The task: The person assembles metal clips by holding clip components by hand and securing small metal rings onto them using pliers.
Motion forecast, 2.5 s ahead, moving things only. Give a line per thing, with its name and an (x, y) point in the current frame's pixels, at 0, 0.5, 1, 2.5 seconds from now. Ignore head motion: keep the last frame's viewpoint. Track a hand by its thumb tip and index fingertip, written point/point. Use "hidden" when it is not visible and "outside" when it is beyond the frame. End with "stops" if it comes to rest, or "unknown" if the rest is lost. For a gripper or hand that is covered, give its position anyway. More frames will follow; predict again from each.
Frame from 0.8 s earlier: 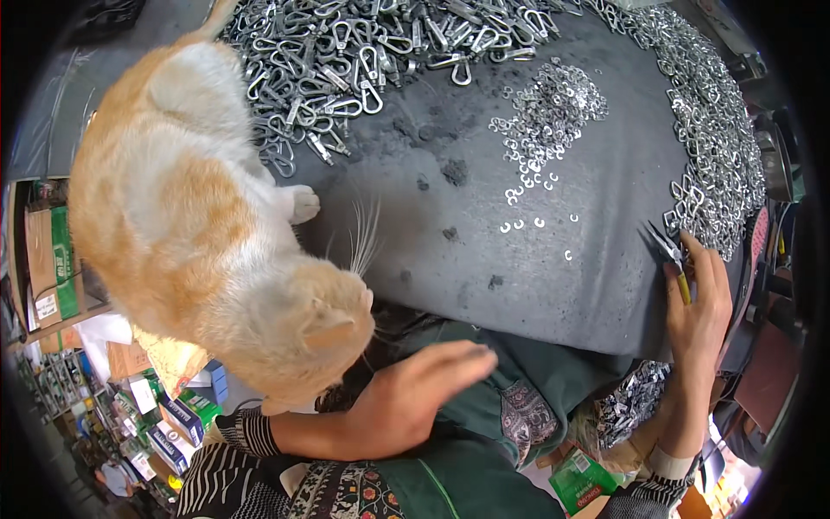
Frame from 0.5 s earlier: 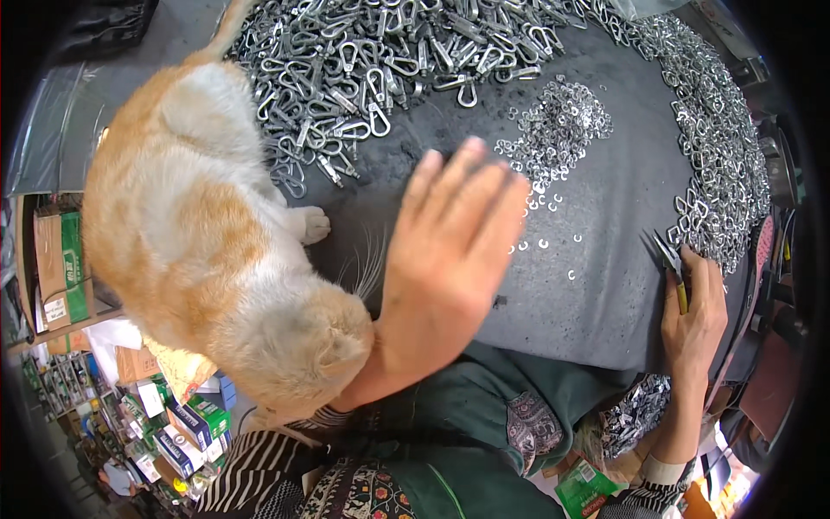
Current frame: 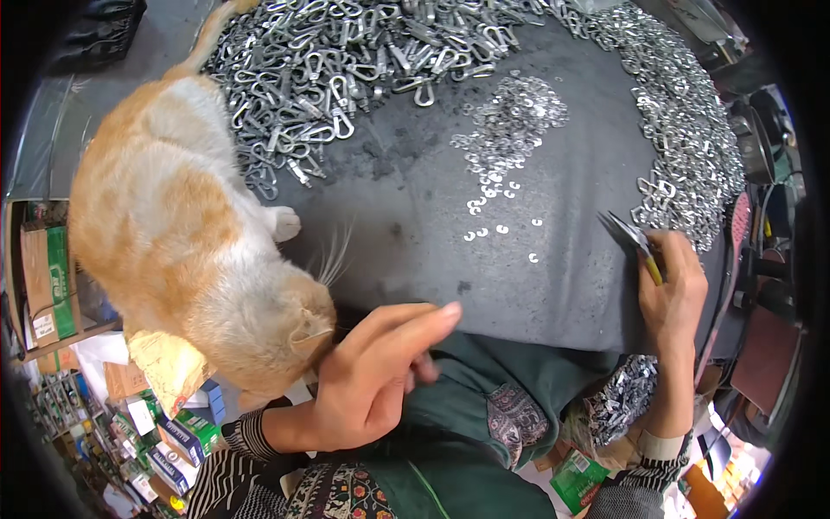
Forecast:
yellow-handled pliers: (645, 250) (664, 266) (555, 351) (559, 320)
metal snap clip: hidden (484, 383) (500, 360) (503, 339)
left hand: (402, 351)/(447, 317) (467, 386)/(503, 361) (487, 371)/(506, 345) (485, 350)/(501, 335)
right hand: (649, 255)/(653, 239) (662, 273)/(666, 266) (530, 368)/(534, 341) (565, 341)/(590, 295)

